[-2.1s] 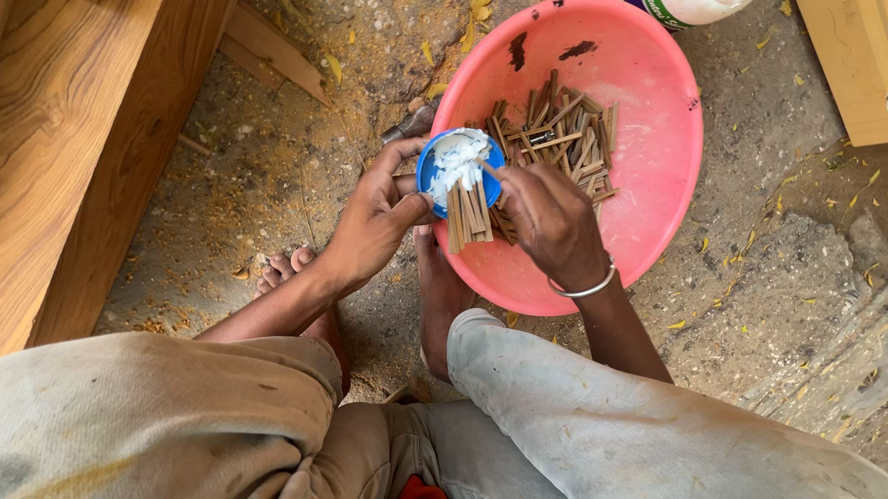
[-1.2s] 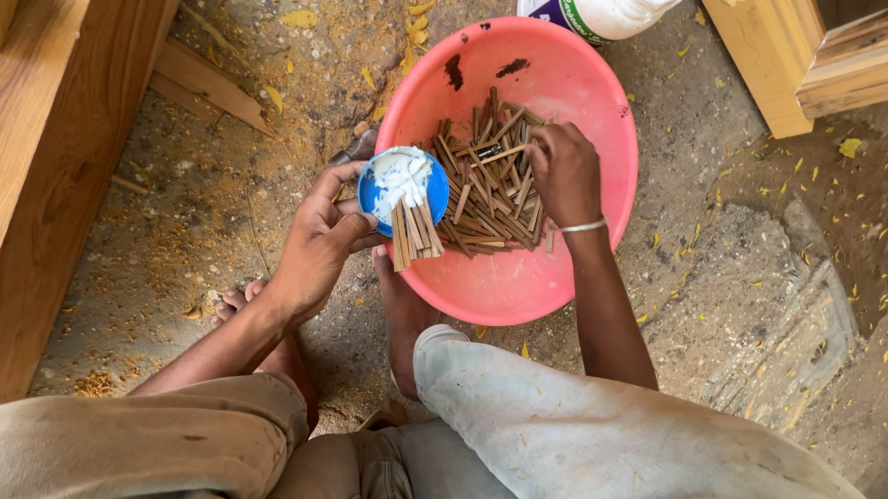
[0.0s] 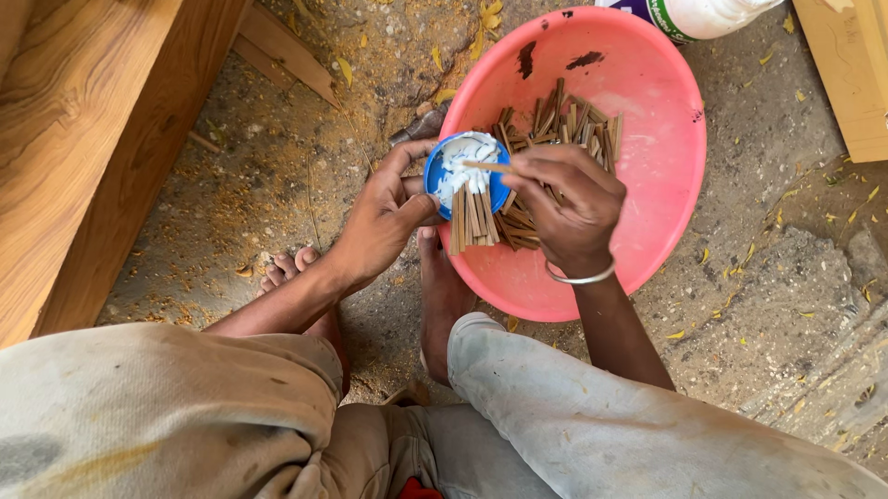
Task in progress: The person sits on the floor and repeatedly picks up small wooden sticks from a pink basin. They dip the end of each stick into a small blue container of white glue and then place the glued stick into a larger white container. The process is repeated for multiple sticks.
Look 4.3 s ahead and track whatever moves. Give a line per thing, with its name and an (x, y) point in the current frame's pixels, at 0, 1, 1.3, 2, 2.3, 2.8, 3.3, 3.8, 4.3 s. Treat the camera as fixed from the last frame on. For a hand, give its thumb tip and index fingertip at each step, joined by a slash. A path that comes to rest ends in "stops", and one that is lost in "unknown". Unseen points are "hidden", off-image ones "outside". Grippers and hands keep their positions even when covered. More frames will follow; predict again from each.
small wooden stick: (488, 166) (509, 180) (487, 205) hidden hidden hidden hidden hidden hidden
small wooden stick: hidden hidden hidden hidden hidden (495, 168) (480, 169) (508, 190) hidden
left hand: (435, 198)/(443, 148) (435, 199)/(443, 146) (433, 198)/(439, 148) (420, 190)/(423, 137) (420, 190)/(423, 139) (429, 201)/(436, 149) (430, 203)/(439, 149) (427, 199)/(434, 147) (425, 193)/(430, 144)
right hand: (503, 174)/(519, 167) (528, 199)/(531, 195) (469, 241)/(474, 233) (560, 149)/(562, 135) (549, 152)/(558, 142) (525, 186)/(524, 171) (523, 179)/(507, 164) (528, 206)/(536, 193) (551, 197)/(550, 194)

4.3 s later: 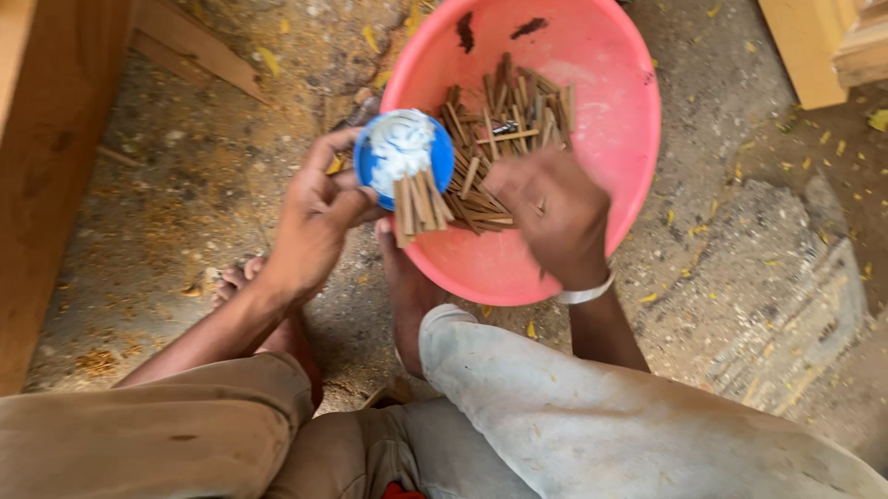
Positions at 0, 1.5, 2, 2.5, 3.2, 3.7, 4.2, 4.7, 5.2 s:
small blue glue container: (404, 159) (422, 172) (420, 172) (414, 165) (398, 151) stops
small wooden stick: hidden (451, 145) (466, 159) (443, 201) (438, 190) stops
left hand: (370, 189)/(369, 136) (386, 200)/(391, 145) (382, 202)/(388, 145) (379, 195)/(380, 139) (363, 185)/(358, 127) stops
right hand: (502, 180)/(500, 178) (483, 159)/(473, 148) (488, 176)/(492, 165) (435, 235)/(449, 219) (496, 175)/(511, 173) (504, 182)/(508, 154) (518, 164)/(535, 159) (493, 151)/(509, 147) (469, 176)/(477, 170)

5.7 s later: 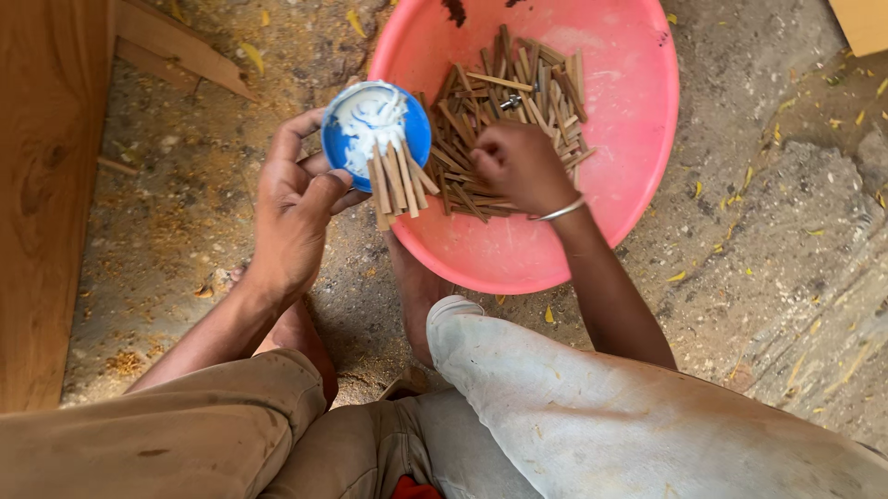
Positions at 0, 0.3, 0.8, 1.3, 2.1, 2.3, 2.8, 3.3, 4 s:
small blue glue container: (376, 134) (378, 134) (378, 137) (376, 138) (377, 136) (376, 137) (406, 168) (413, 174) (409, 165)
small wooden stick: (422, 175) (422, 175) (422, 176) (422, 179) (421, 177) (421, 177) (440, 214) (444, 219) (444, 211)
small wooden stick: hidden (499, 137) (520, 131) hidden hidden hidden hidden hidden hidden
small wooden stick: hidden hidden hidden hidden hidden hidden (480, 160) (446, 166) (456, 159)
left hand: (342, 172)/(331, 113) (344, 173)/(333, 113) (345, 175)/(336, 115) (343, 174)/(334, 117) (343, 170)/(333, 115) (346, 168)/(334, 115) (373, 197)/(378, 145) (374, 203)/(383, 148) (373, 198)/(376, 141)
right hand: (473, 157)/(479, 160) (515, 160)/(498, 130) (524, 160)/(512, 141) (524, 134)/(533, 128) (453, 186)/(459, 171) (454, 190)/(445, 160) (499, 171)/(508, 155) (477, 172)/(462, 165) (473, 170)/(486, 163)

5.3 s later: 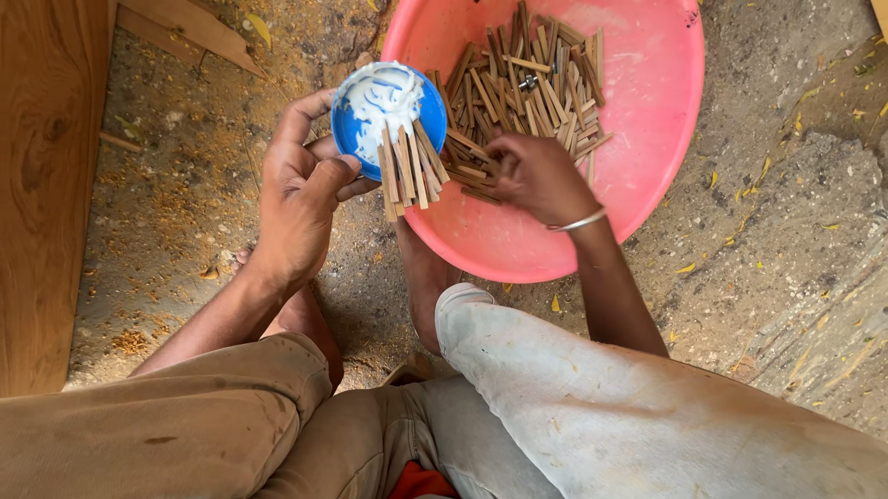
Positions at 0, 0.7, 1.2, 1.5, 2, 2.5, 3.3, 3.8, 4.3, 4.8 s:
small blue glue container: (388, 121) (425, 162) (426, 161) (424, 159) (425, 156) (430, 165) (413, 135) (396, 125) (393, 132) (435, 185)
small wooden stick: hidden (474, 147) (481, 147) (478, 152) (476, 141) (443, 137) (464, 166) (450, 161) (444, 168) (462, 237)
left hand: (350, 159)/(340, 93) (385, 191)/(395, 132) (388, 192)/(394, 132) (386, 190)/(390, 127) (385, 189)/(390, 125) (387, 197)/(397, 130) (368, 175)/(370, 109) (357, 163)/(350, 102) (358, 163)/(351, 105) (393, 205)/(412, 154)
right hand: (503, 177)/(491, 153) (502, 163)/(508, 147) (517, 152)/(507, 139) (505, 159)/(513, 144) (526, 171)/(498, 145) (488, 146)/(475, 132) (472, 197)/(489, 180) (532, 173)/(533, 170) (492, 188)/(499, 181) (478, 173)/(482, 164)

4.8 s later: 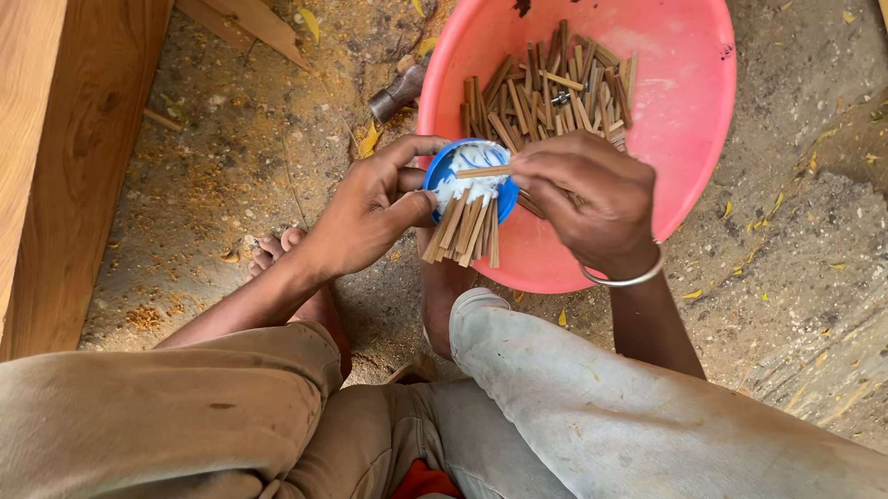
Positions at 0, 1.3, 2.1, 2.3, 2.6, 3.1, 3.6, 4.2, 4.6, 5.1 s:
small blue glue container: (472, 183) (468, 173) (465, 161) (458, 144) (450, 139) (430, 122) (429, 124) (471, 180) stops
small wooden stick: (494, 236) (492, 227) (494, 213) (495, 189) hidden hidden hidden hidden hidden hidden
small wooden stick: (484, 172) (488, 161) (530, 151) (537, 160) (496, 164) (472, 153) (471, 155) hidden hidden hidden
small wooden stick: hidden hidden hidden hidden hidden (549, 205) (553, 202) (547, 184) (477, 171) (516, 179)
left hand: (428, 199)/(451, 151) (425, 194)/(446, 140) (420, 183)/(437, 129) (416, 172)/(425, 113) (409, 170)/(413, 111) (391, 153)/(388, 95) (391, 155)/(388, 95) (430, 200)/(453, 150) stops
right hand: (519, 174)/(526, 166) (536, 175)/(512, 162) (559, 149)/(568, 146) (567, 165)/(568, 161) (503, 183)/(518, 170) (602, 151)/(608, 138) (561, 215)/(568, 213) (571, 203)/(574, 187) (526, 186)/(510, 171) (556, 209)/(544, 184)

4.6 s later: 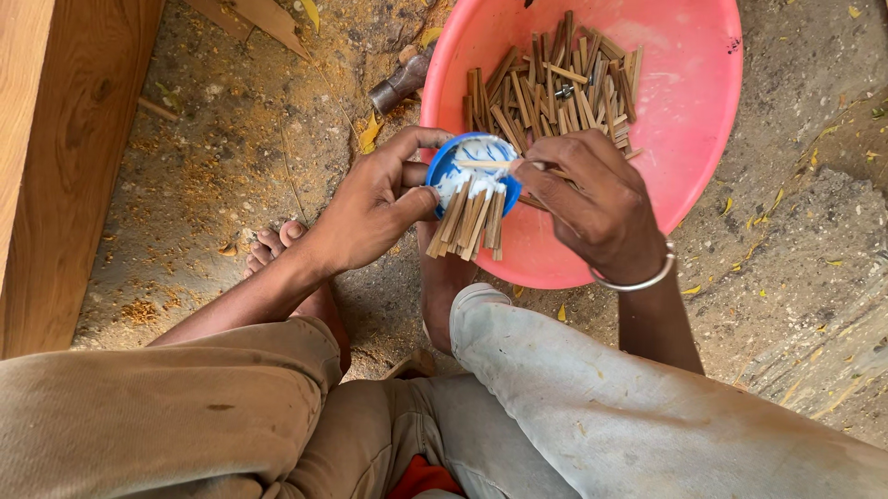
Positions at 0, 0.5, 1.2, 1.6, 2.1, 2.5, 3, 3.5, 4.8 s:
small blue glue container: (473, 176) (473, 172) (477, 170) (460, 131) (455, 122) (446, 123) stops
small wooden stick: (484, 164) (524, 172) (555, 161) (521, 161) (489, 163) hidden hidden hidden hidden
left hand: (431, 196)/(454, 146) (432, 193)/(451, 140) (431, 191)/(450, 135) (419, 166)/(423, 98) (409, 151)/(415, 90) (407, 150)/(402, 91) stops
right hand: (532, 180)/(517, 163) (564, 204)/(551, 177) (592, 161)/(599, 154) (534, 182)/(551, 176) (582, 176)/(586, 174) (535, 210)/(537, 197) (589, 190)/(591, 185) (548, 208)/(558, 200) (510, 175)/(531, 169)

